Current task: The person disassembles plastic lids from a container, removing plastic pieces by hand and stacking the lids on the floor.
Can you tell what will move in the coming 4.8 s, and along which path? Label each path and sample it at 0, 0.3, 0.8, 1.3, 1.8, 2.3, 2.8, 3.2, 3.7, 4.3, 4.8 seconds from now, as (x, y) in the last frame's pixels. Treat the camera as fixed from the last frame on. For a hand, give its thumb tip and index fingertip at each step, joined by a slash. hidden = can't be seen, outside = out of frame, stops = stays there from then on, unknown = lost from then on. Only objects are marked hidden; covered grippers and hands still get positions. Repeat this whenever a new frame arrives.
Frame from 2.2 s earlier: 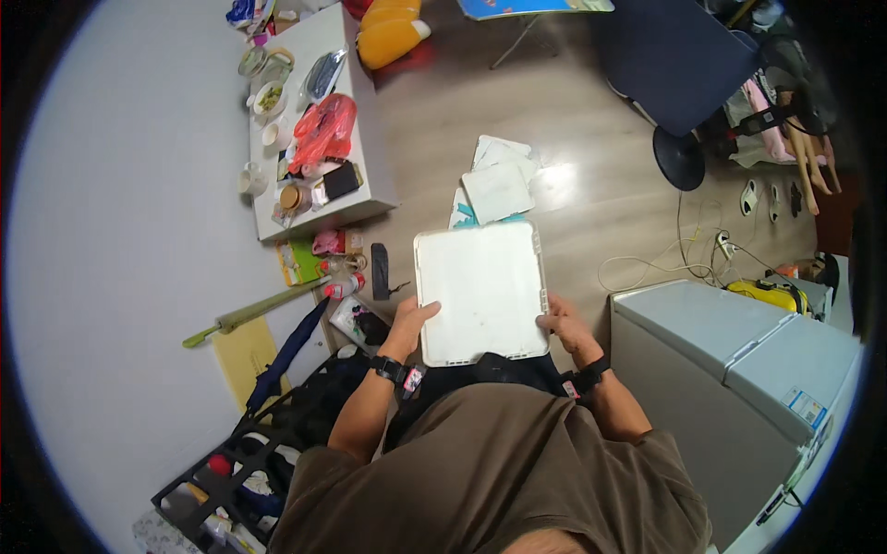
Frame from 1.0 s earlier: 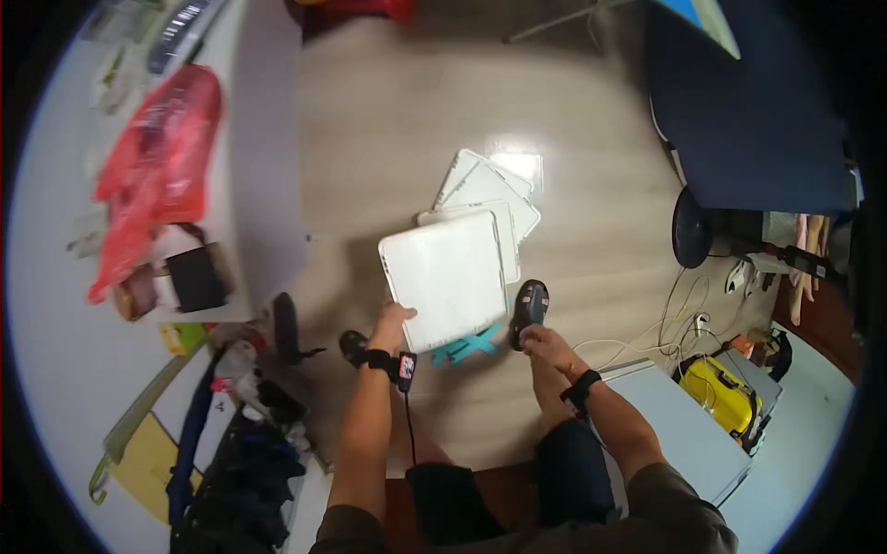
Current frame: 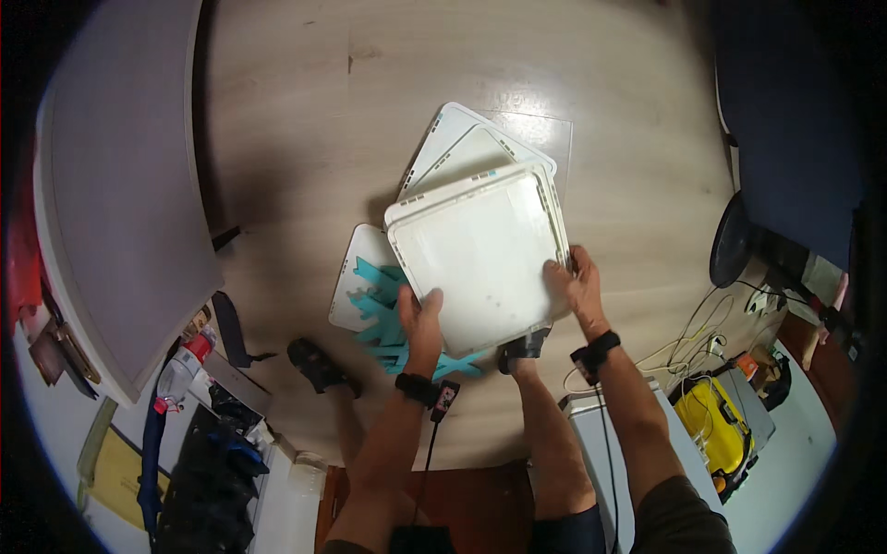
small white plastic lid: (484, 263) (480, 225) (493, 272) (514, 485) outside hidden outside outside outside outside (559, 528)
white lid with teal fragment: (475, 252) (468, 215) (491, 256) (517, 505) outside hidden hidden hidden outside outside outside
cream square plastic lid: (473, 158) (460, 218) (477, 262) (482, 464) outside outside outside outside outside outside (555, 550)
left hand: (436, 287)/(427, 280) (461, 282)/(438, 270) (420, 310)/(427, 311) (409, 540)/(397, 458) outside outside outside outside outside outside (523, 553)/(531, 536)
right hand: (552, 260)/(558, 250) (540, 222)/(551, 195) (570, 257)/(568, 265) (580, 405)/(570, 389) (648, 547)/(703, 476) unknown

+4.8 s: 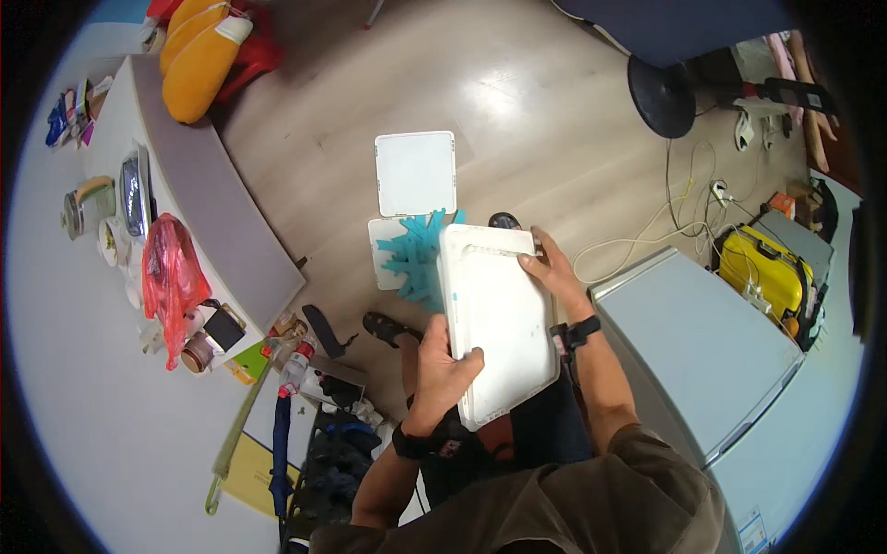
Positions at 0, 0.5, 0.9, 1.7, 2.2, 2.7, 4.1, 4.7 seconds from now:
small white plastic lid: (504, 330) (528, 239) (533, 173) (513, 167) stops
white lid with teal fragment: (492, 321) (416, 259) (424, 260) (439, 226) (414, 294) (426, 437) (442, 454) (442, 453)
cream square plastic lid: (478, 327) (427, 274) (430, 269) (444, 230) (449, 215) stops
left hand: (474, 346)/(466, 324) (389, 273)/(386, 261) (390, 288)/(389, 278) (394, 250)/(388, 242) (362, 298)/(362, 283) (398, 403)/(397, 393) (419, 424)/(426, 407) (425, 421)/(423, 417)
right hand: (521, 255)/(527, 231) (570, 218)/(575, 232) (556, 198)/(562, 209) (495, 223)/(493, 214) (510, 242)/(491, 229) (446, 403)/(441, 389) (460, 425)/(453, 415) (458, 431)/(451, 421)

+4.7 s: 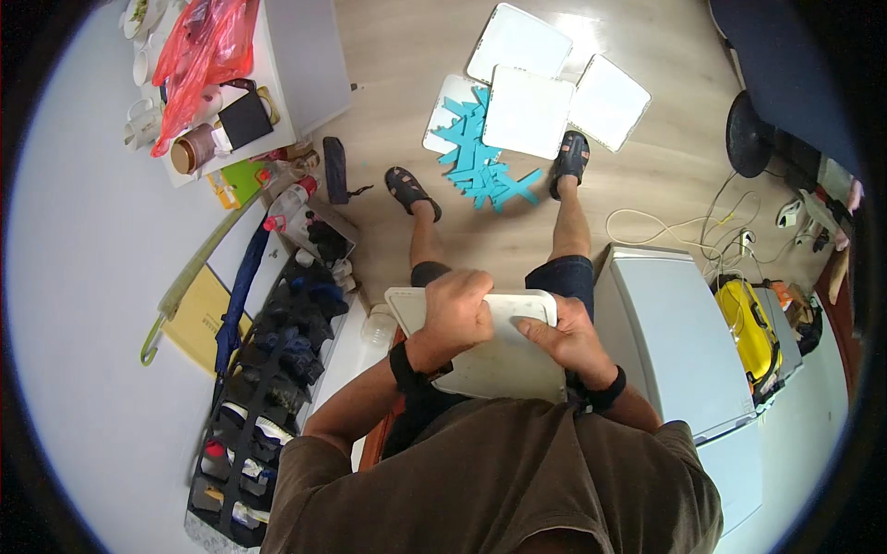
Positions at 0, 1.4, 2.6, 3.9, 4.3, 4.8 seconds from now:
white lid with teal fragment: (485, 342) (493, 342) (503, 235) (538, 129) (544, 143) (547, 160)
left hand: (476, 297)/(478, 292) (493, 278)/(497, 268) (451, 207)/(451, 211) (506, 138)/(489, 120) (524, 140)/(519, 138) (523, 146)/(523, 149)
right hand: (517, 320)/(510, 307) (530, 276)/(532, 271) (568, 209)/(571, 201) (568, 131)/(570, 126) (575, 132)/(574, 125) (584, 143)/(585, 140)

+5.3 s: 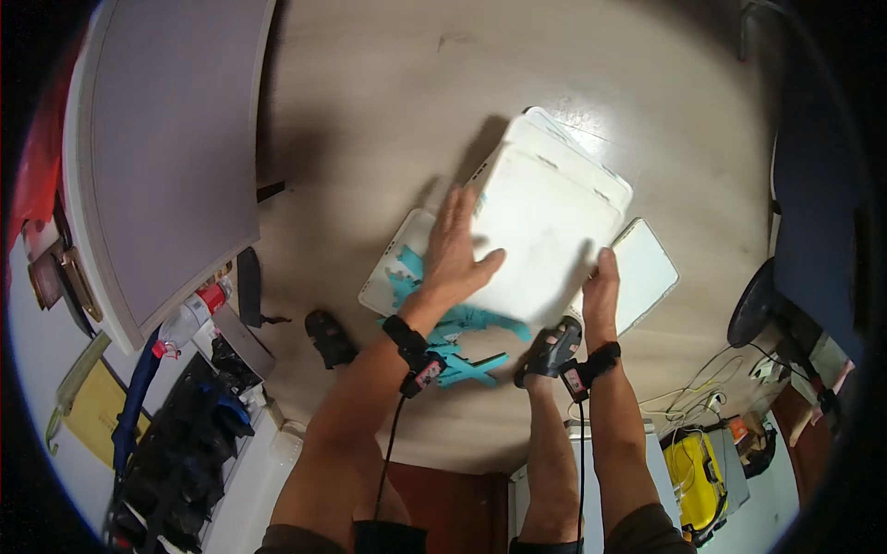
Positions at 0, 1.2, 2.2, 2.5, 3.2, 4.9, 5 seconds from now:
small white plastic lid: (639, 274) (639, 274) (639, 274) (639, 274) (639, 274) (615, 267) (615, 266)
white lid with teal fragment: (541, 235) (436, 385) (299, 401) (302, 407) (348, 414) hidden hidden
cream square plastic lid: (554, 201) (427, 365) (297, 394) (302, 399) (348, 405) hidden hidden
white square plastic lid: (554, 173) (430, 350) (301, 389) (305, 392) (363, 397) hidden hidden
white square plastic lid: (410, 266) (410, 266) (410, 266) (410, 266) (433, 294) hidden hidden
pile of teal plastic pieces: (450, 319) (450, 319) (433, 335) (422, 359) (477, 360) stops
left hand: (496, 251)/(464, 189) (394, 400)/(388, 368) (286, 421)/(297, 396) (288, 420)/(307, 396) (307, 426)/(312, 389) unknown
right hand: (599, 249)/(595, 238) (537, 378)/(527, 360) (487, 291)/(498, 264) (445, 351)/(445, 329) (502, 298)/(512, 276) (607, 314)/(625, 317) (608, 315)/(621, 317)

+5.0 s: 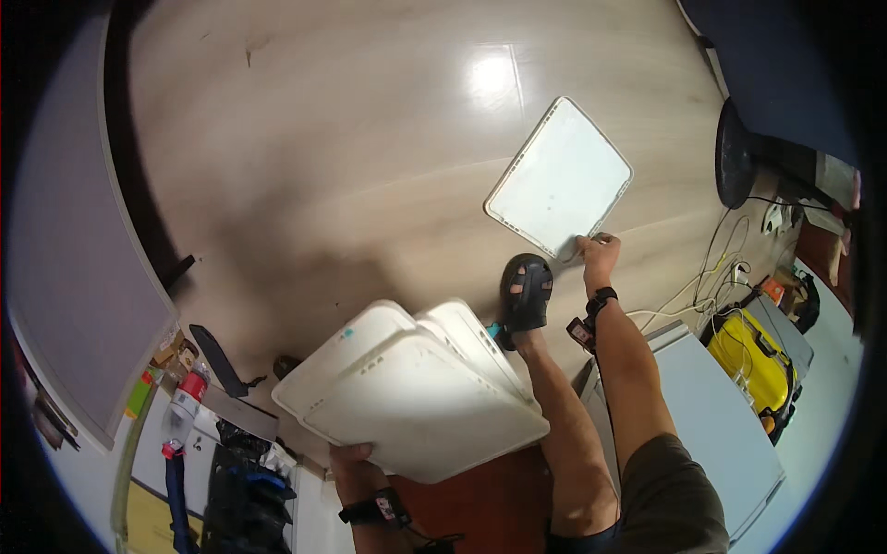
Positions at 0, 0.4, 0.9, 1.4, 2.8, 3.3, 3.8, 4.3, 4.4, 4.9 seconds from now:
small white plastic lid: (560, 179) (564, 186) (555, 280) (563, 522) (801, 445) (804, 404) (788, 394) (841, 312) (846, 295) hidden
white lid with teal fragment: hidden hidden hidden (434, 530) (805, 453) (807, 410) (787, 396) (845, 321) (849, 305) hidden
cream square plastic lid: hidden hidden hidden (445, 525) (806, 450) (809, 407) (789, 391) (846, 318) (851, 302) hidden
white square plastic lid: hidden hidden hidden (449, 521) (807, 448) (810, 404) (791, 388) (847, 317) (852, 301) hidden
white square plastic lid: hidden hidden hidden (416, 547) (797, 458) (800, 413) (781, 401) (844, 327) (849, 312) hidden
right hand: (577, 232)/(594, 229) (595, 238)/(604, 234) (622, 335)/(622, 318) (586, 545)/(574, 524) (764, 487)/(756, 464) (778, 443)/(769, 419) (757, 414)/(747, 396) (742, 365)/(728, 360) (739, 365)/(726, 360) (780, 375)/(775, 369)

